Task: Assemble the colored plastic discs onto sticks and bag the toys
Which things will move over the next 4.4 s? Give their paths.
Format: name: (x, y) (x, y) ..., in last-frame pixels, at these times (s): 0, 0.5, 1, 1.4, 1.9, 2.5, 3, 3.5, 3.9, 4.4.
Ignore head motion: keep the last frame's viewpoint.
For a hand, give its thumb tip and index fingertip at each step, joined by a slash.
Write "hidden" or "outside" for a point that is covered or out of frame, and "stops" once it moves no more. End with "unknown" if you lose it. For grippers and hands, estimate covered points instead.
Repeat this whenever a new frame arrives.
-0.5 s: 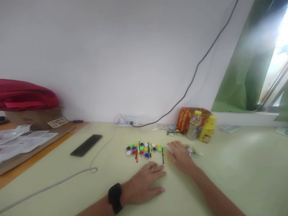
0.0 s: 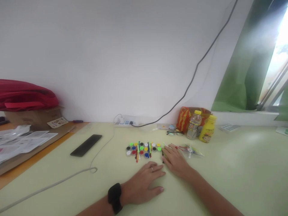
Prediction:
green plastic disc: (159, 149) (159, 149) (159, 149) (159, 149) (157, 163) (155, 170) (153, 161) (154, 159) stops
green plastic stick: (164, 150) (164, 149) (164, 149) (163, 149) (161, 156) (160, 163) (151, 158) (150, 159) (151, 155) (151, 158)
left hand: (164, 194)/(169, 176) (164, 194)/(169, 177) (164, 194)/(168, 178) (163, 194)/(168, 179) (154, 171)/(156, 160) (156, 174)/(156, 170) (157, 165)/(156, 160) (157, 162)/(156, 159) (157, 163)/(156, 161) (156, 162)/(154, 157)
right hand: (164, 157)/(161, 150) (169, 150)/(164, 150) (166, 146)/(164, 147) (166, 146)/(164, 150) (164, 148)/(165, 156) (162, 151)/(167, 162) (160, 153)/(162, 164) (159, 156)/(158, 165) (159, 157)/(160, 167) (159, 160)/(163, 168)

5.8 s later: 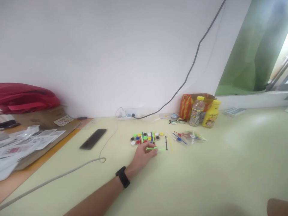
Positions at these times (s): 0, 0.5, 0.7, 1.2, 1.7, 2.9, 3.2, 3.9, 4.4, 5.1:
green plastic disc: (155, 148) (155, 149) (155, 148) (156, 147) (160, 148) (159, 148) (161, 149) (176, 136) hidden hidden
green plastic stick: (155, 149) (155, 149) (155, 149) (156, 149) (160, 151) (160, 151) (163, 153) (175, 136) hidden hidden
yellow plastic stick: (171, 144) (171, 144) (171, 144) (171, 144) (171, 144) (171, 144) (171, 144) (171, 144) (172, 146) (165, 149)
left hand: (159, 150)/(156, 149) (159, 149)/(156, 149) (158, 149)/(156, 148) (159, 149)/(155, 149) (159, 150)/(159, 145) (159, 149)/(158, 145) (162, 153)/(159, 150) (166, 164)/(167, 151) (168, 170)/(171, 158) (168, 171)/(172, 159)

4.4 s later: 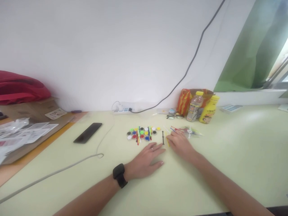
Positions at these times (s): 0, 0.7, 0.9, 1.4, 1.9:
yellow plastic stick: (168, 141) (161, 143) (161, 143) (166, 140) (169, 139)
right hand: (170, 140)/(168, 142) (168, 143)/(168, 144) (168, 144)/(162, 141) (166, 141)/(163, 142) (166, 138)/(162, 136)

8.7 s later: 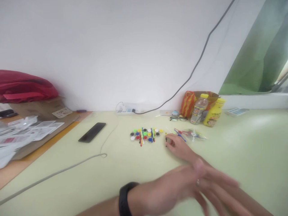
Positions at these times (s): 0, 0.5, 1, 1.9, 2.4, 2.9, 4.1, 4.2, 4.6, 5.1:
yellow plastic disc: (161, 131) (161, 134) (158, 151) (158, 147) (157, 146) (157, 148) (159, 144) stops
yellow plastic stick: hidden (168, 138) (162, 148) (154, 146) (154, 148) (157, 148) (159, 145) stops
right hand: (167, 143)/(164, 139) (169, 141)/(169, 144) (168, 145)/(173, 151) (161, 148)/(159, 146) (162, 149)/(161, 148) (162, 146)/(161, 147) (161, 147)/(161, 143) (162, 146)/(161, 142) (170, 135)/(168, 131) (163, 145)/(164, 142)

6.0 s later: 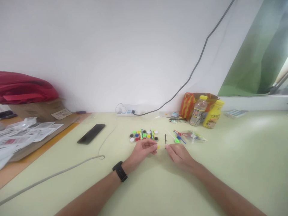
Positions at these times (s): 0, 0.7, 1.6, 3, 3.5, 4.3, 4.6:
yellow plastic disc: (158, 146) (159, 147) (172, 141) hidden hidden (174, 142) (174, 142)
yellow plastic stick: (158, 148) (159, 149) (172, 142) hidden hidden (173, 141) (173, 141)
black plastic stick: (166, 140) (166, 140) (166, 140) (160, 142) (157, 149) (155, 154) (157, 154)
black plastic disc: (156, 139) (156, 139) hidden (156, 152) (157, 147) (158, 152) (158, 154)
left hand: (159, 146)/(158, 145) (159, 148)/(159, 146) (157, 153)/(163, 145) (160, 155)/(159, 152) (162, 151)/(161, 148) (162, 154)/(163, 154) (161, 156)/(161, 156)
right hand: (166, 147)/(168, 155) (162, 152)/(160, 150) (172, 142)/(169, 140) (166, 144)/(165, 146) (162, 149)/(161, 147) (162, 153)/(160, 152) (162, 153)/(160, 153)

